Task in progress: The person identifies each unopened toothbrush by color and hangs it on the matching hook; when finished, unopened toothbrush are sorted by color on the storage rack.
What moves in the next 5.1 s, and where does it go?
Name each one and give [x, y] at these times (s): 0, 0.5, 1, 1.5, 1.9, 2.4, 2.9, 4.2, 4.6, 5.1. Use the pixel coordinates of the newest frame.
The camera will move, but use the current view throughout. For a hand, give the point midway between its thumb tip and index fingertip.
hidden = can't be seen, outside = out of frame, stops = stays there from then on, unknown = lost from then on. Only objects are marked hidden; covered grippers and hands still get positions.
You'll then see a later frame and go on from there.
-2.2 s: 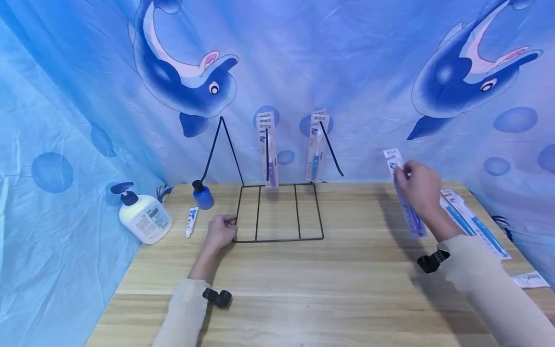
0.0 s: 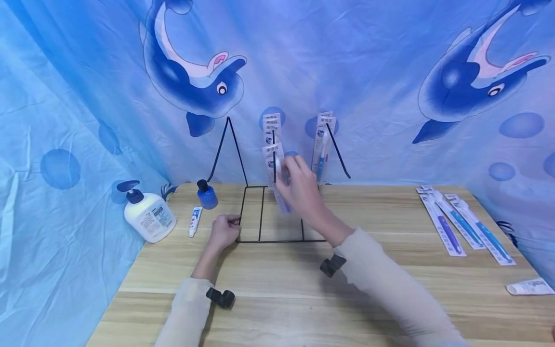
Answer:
packaged purple toothbrush: [277, 179] [274, 162] stops
packaged purple toothbrush: [443, 223] [443, 223] [443, 223] [443, 223] [443, 223] [443, 223] [433, 217] [427, 195] [410, 188] [376, 192]
right hand: [274, 172] [268, 152] [267, 151] [297, 159] [377, 170] [432, 196] [428, 205] [419, 172] [403, 163] [367, 170]

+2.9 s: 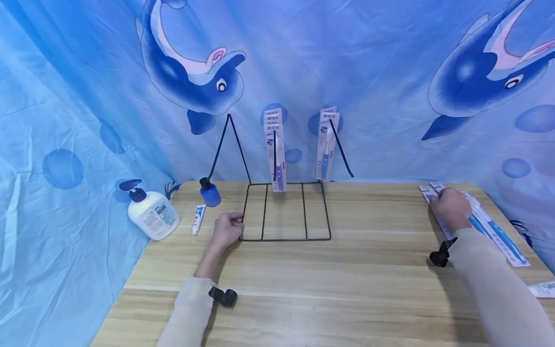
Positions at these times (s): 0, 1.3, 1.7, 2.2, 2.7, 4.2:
packaged purple toothbrush: [441, 219] [435, 198] [416, 192] [377, 200] [310, 215] [279, 170]
right hand: [437, 203] [427, 170] [410, 163] [370, 173] [300, 197] [270, 155]

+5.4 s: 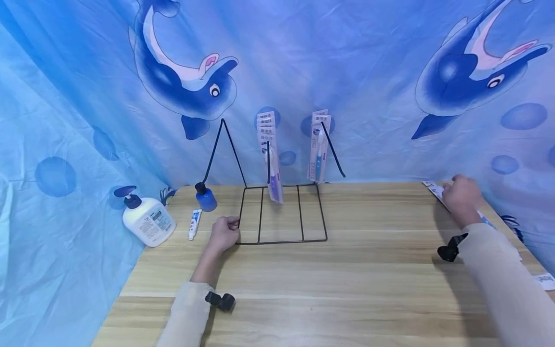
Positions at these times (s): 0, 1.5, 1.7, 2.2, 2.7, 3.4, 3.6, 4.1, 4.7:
packaged blue toothbrush: [454, 211] [448, 203] [451, 204] [460, 194] [459, 175] [393, 191] [376, 197] [358, 204] [330, 173]
right hand: [450, 182] [445, 195] [449, 192] [459, 173] [459, 153] [393, 179] [377, 189] [354, 196] [328, 160]

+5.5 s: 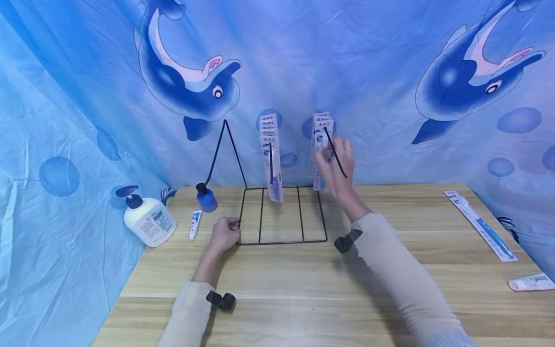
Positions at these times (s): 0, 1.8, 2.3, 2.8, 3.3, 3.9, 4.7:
packaged blue toothbrush: [482, 226] hidden [483, 216] [466, 204] [419, 182] [378, 206] [348, 197]

